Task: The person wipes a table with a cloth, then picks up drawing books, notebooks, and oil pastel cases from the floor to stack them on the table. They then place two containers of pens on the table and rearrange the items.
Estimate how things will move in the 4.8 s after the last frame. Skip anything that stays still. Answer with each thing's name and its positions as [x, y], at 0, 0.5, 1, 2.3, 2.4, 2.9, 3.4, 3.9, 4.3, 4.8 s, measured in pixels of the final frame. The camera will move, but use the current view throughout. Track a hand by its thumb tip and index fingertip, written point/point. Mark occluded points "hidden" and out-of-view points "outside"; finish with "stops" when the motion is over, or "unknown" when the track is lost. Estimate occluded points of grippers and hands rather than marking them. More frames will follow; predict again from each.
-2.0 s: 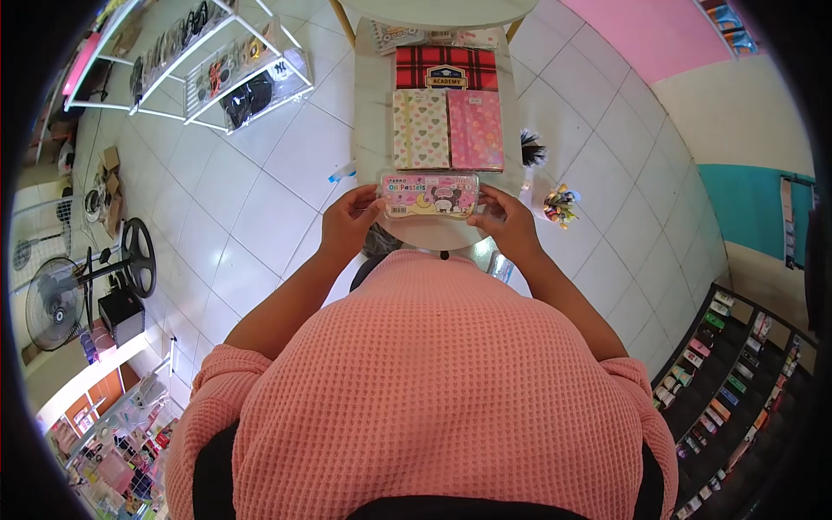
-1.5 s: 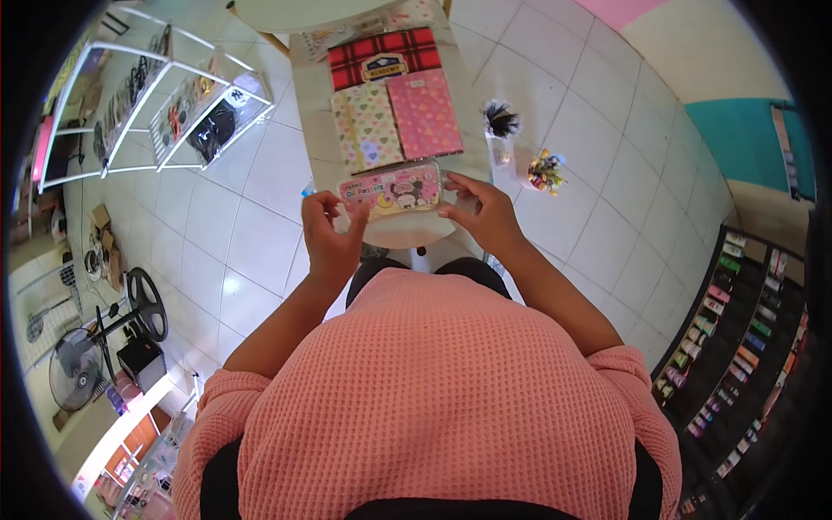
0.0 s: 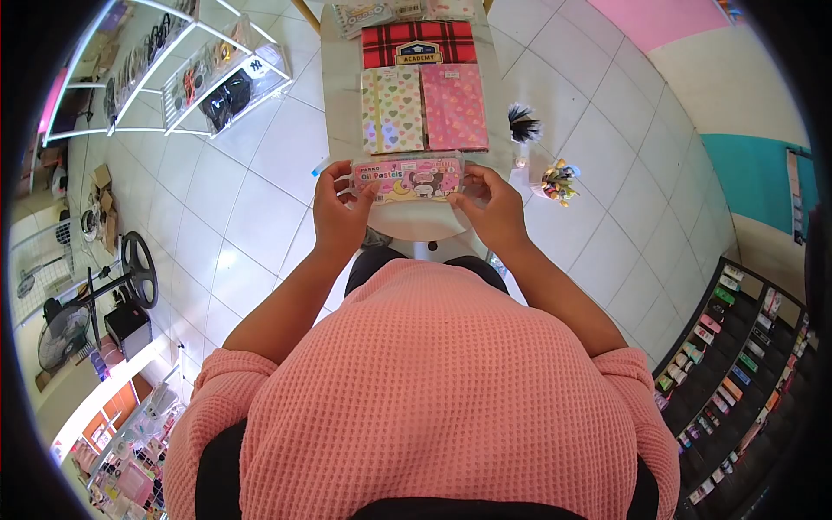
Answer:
left hand: [376, 186]/[350, 166] [382, 204]/[348, 167] [382, 203]/[347, 162] [382, 171]/[362, 138] [385, 171]/[362, 138] [368, 186]/[354, 175] [369, 183]/[360, 174] [362, 182]/[352, 168] [528, 268]/[523, 263] [507, 259]/[507, 243]
right hand: [453, 200]/[466, 172] [452, 210]/[466, 171] [453, 210]/[465, 174] [468, 170]/[489, 131] [468, 169]/[489, 130] [468, 195]/[476, 180] [469, 196]/[471, 187] [475, 199]/[478, 189] [575, 211]/[563, 218] [516, 274]/[498, 286]

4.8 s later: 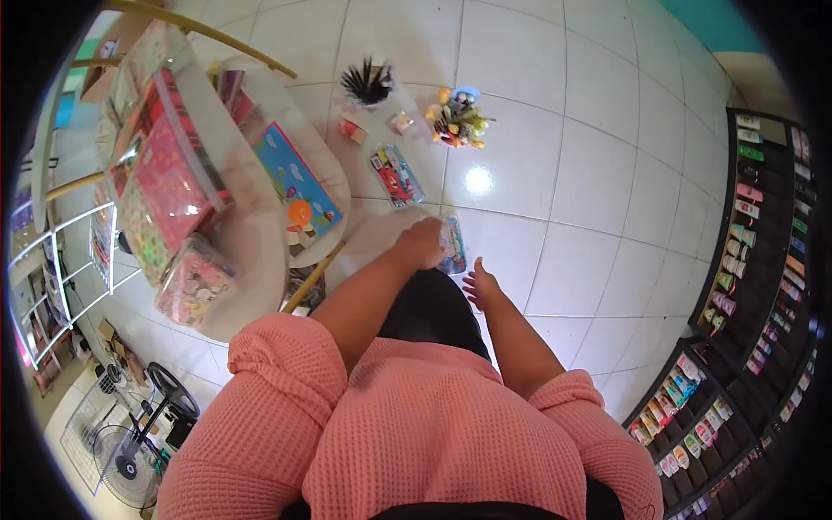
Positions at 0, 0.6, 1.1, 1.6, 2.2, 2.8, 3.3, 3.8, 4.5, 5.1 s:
pink oil pastel case: [195, 281] [195, 281] [195, 281] [195, 281] [195, 281] [196, 284] [192, 308] [185, 262] [173, 267] [173, 267]
light blue oil pastel case with white bunny: [451, 246] [460, 244] [415, 293] [246, 306] [262, 185] [241, 193] [239, 300] [215, 276] [212, 279] [216, 272]
left hand: [444, 250]/[439, 228] [441, 252]/[429, 241] [334, 341]/[359, 347] [216, 359]/[221, 339] [114, 301]/[122, 279] [195, 309]/[175, 286] [188, 327]/[186, 311] [186, 301]/[178, 281] [213, 334]/[196, 314] [211, 321]/[206, 314]
right hand: [478, 254]/[470, 273] [485, 245]/[495, 235] [493, 250]/[494, 190] [284, 289]/[273, 240] [270, 149]/[255, 154] [248, 152]/[242, 158] [232, 291]/[242, 252] [214, 289]/[231, 223] [241, 295]/[231, 220] [244, 284]/[246, 233]

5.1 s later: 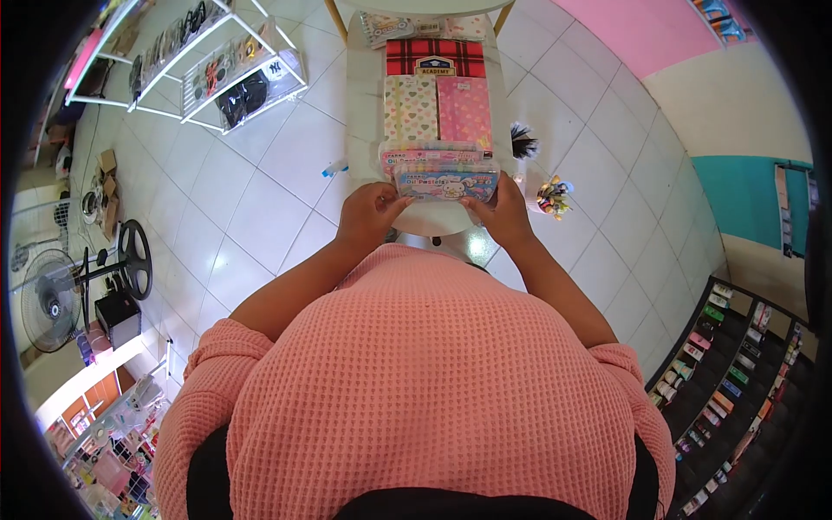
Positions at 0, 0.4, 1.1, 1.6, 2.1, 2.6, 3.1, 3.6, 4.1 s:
light blue oil pastel case with white bunny: [446, 181] [446, 183] [446, 183] [446, 183] [446, 183] [468, 177] [468, 178] [465, 175] [455, 170]
oil pastel case with red car: [490, 209] [490, 209] [490, 204] [512, 244] [435, 221] [409, 198] stops
left hand: [409, 204]/[393, 198] [407, 210]/[394, 210] [489, 275]/[482, 276] [501, 277]/[491, 283] [409, 249]/[408, 221] [386, 215]/[373, 185] [387, 215]/[371, 183] [395, 216]/[364, 172] [394, 158]/[380, 133]
right hand: [464, 201]/[483, 178] [545, 191]/[541, 196] [477, 225]/[505, 219] [515, 274]/[530, 252] [486, 251]/[500, 191] [494, 194]/[507, 170] [476, 207]/[500, 165] [472, 214]/[512, 159] [434, 221]/[460, 185]

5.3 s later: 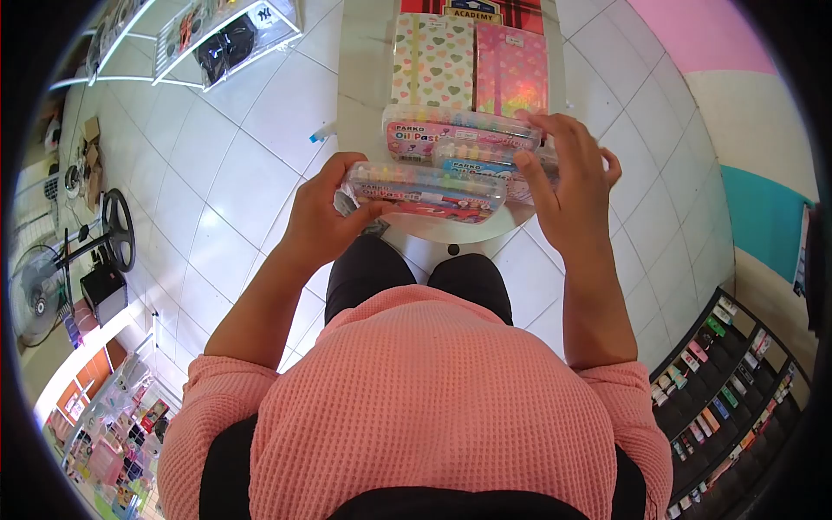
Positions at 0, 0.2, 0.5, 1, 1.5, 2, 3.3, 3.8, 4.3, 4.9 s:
pink oil pastel case: [460, 130] [456, 130] [452, 137] [472, 147] [530, 149] [566, 154] [345, 138] [377, 176] [406, 186] [409, 188]
light blue oil pastel case with white bunny: [499, 168] [499, 168] [499, 168] [499, 168] [499, 168] [499, 168] [482, 205] [513, 166] stops
oil pastel case with red car: [424, 192] [412, 198] [318, 99] [336, 96] [379, 138] [387, 136] [394, 131] stops
left hand: [388, 212]/[366, 163] [365, 206]/[351, 166] [271, 146]/[246, 112] [295, 141]/[268, 113] [338, 157]/[315, 120] [353, 150]/[328, 111] [300, 175]/[310, 143] [350, 203]/[342, 164] [384, 204]/[351, 167] [396, 205]/[303, 134]
right hand: [521, 156]/[537, 121] [526, 135]/[523, 119] [519, 133]/[514, 115] [538, 157]/[540, 133] [604, 162]/[594, 137] [633, 184]/[620, 154] [506, 224]/[547, 169] [529, 187]/[578, 155] [528, 185]/[577, 151] [500, 220]/[587, 154]

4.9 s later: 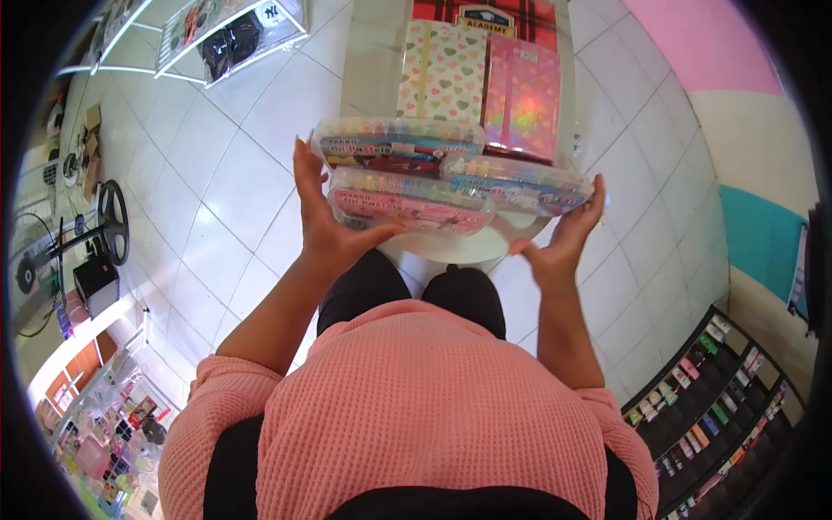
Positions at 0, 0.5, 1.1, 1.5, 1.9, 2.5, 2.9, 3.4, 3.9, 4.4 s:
light blue oil pastel case with white bunny: [517, 185] [507, 186] [499, 184] stops
small clear box with pink item: hidden hidden hidden hidden hidden hidden hidden [549, 156] [510, 145] [515, 243]
left hand: [397, 221]/[304, 143] [411, 226]/[310, 145] [419, 227]/[311, 145] [405, 233]/[301, 117] [411, 224]/[333, 115] [413, 236]/[319, 120] [417, 230]/[330, 120] [287, 208]/[290, 205] [376, 270]/[358, 272] [455, 282]/[454, 257]
right hand: [502, 242]/[594, 177] [501, 214]/[572, 184] [500, 214]/[566, 183] [471, 251]/[585, 164] [470, 240]/[581, 165] [476, 239]/[576, 171] [479, 244]/[584, 182] [546, 206]/[557, 195] [504, 162]/[501, 152] [506, 263]/[505, 263]

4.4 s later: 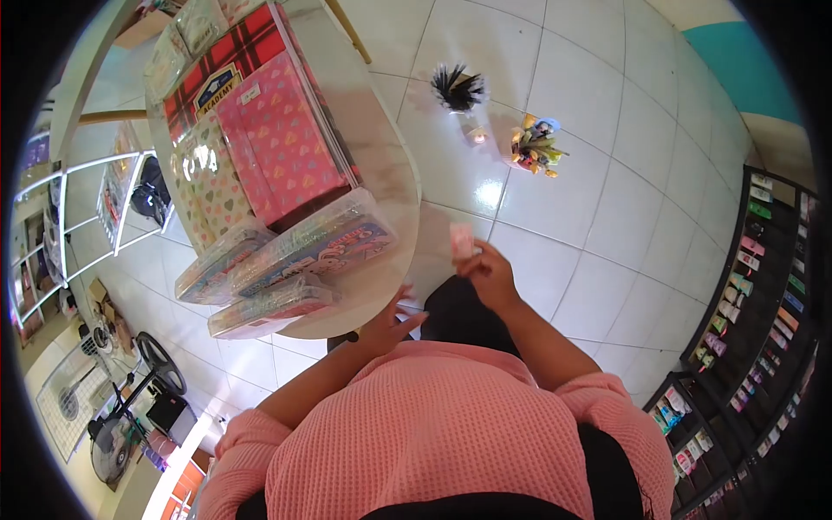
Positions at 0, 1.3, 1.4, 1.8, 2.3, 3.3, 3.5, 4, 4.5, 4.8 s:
small clear box with pink item: [462, 240] [262, 354] [255, 359] [91, 365] hidden hidden hidden hidden hidden hidden
small clear box with cream item: [477, 138] hidden hidden [531, 130] hidden hidden hidden hidden hidden hidden
left hand: [416, 314]/[407, 288] [275, 352]/[269, 347] [264, 354]/[260, 349] [91, 364]/[97, 347] unknown
right hand: [468, 264]/[465, 265] [456, 164]/[454, 161] [462, 188]/[471, 180] [564, 100]/[572, 82] unknown

